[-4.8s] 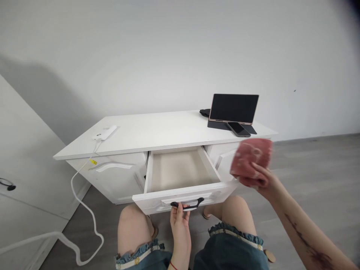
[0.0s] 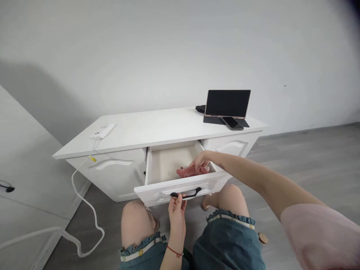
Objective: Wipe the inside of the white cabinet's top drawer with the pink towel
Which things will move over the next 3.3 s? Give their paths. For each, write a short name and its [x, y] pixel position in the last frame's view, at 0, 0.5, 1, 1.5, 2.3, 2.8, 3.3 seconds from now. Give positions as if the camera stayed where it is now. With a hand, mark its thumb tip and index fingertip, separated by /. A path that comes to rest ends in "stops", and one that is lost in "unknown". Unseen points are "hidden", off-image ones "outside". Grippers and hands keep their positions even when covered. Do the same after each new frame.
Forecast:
pink patterned towel: [190, 171] [146, 183] [172, 179] [217, 187] [161, 205] [192, 185] [219, 180]
left hand: [180, 194]/[181, 197] [179, 195]/[178, 196] [181, 192]/[180, 194] [181, 195]/[179, 197] [156, 215]/[149, 214] [182, 202]/[179, 198] [183, 191]/[183, 191]
right hand: [198, 174]/[189, 174] [153, 188]/[146, 181] [178, 192]/[171, 183] [217, 192]/[214, 187] unknown

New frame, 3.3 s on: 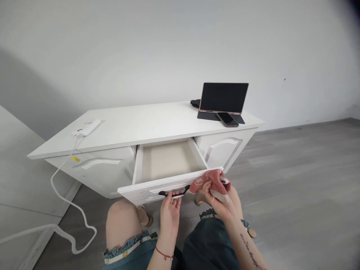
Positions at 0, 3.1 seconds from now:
pink patterned towel: [210, 181] [200, 185]
white drawer with black handle: [173, 187] [167, 153]
left hand: [172, 193]/[171, 193] [163, 171]/[164, 171]
right hand: [216, 179]/[216, 178] [201, 180]/[200, 178]

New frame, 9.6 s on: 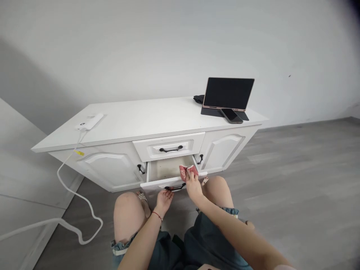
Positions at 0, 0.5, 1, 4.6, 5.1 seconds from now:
pink patterned towel: [188, 173] [151, 179] [161, 185] hidden hidden
white drawer with black handle: [174, 184] [174, 182] [174, 180] [171, 164] [170, 164]
right hand: [189, 181]/[184, 171] [153, 191]/[143, 185] [166, 192]/[159, 189] unknown

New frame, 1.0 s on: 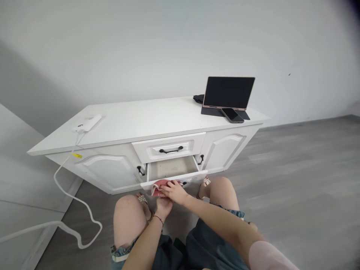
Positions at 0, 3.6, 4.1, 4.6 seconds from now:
pink patterned towel: [162, 187] hidden hidden [186, 214]
white drawer with black handle: [175, 181] [171, 165] stops
left hand: [165, 192]/[166, 189] [171, 167]/[168, 167] [175, 172]/[173, 171] [187, 244]/[173, 211]

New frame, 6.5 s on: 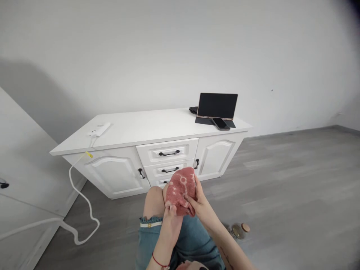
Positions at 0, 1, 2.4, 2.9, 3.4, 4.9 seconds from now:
pink patterned towel: [182, 192] [204, 165] [211, 182] [214, 151] [187, 145] [154, 154]
white drawer with black handle: [169, 151] [169, 151] [169, 151] [171, 163] [174, 174] [176, 186]
left hand: [179, 202]/[178, 197] [180, 161]/[178, 161] [167, 155]/[165, 155] [169, 167]/[166, 168] [171, 178]/[168, 179] [172, 192]/[168, 191]
right hand: [186, 196]/[192, 175] [207, 156]/[206, 159] [214, 174]/[209, 174] [215, 146]/[213, 147] [184, 141]/[182, 140] [156, 159]/[150, 157]

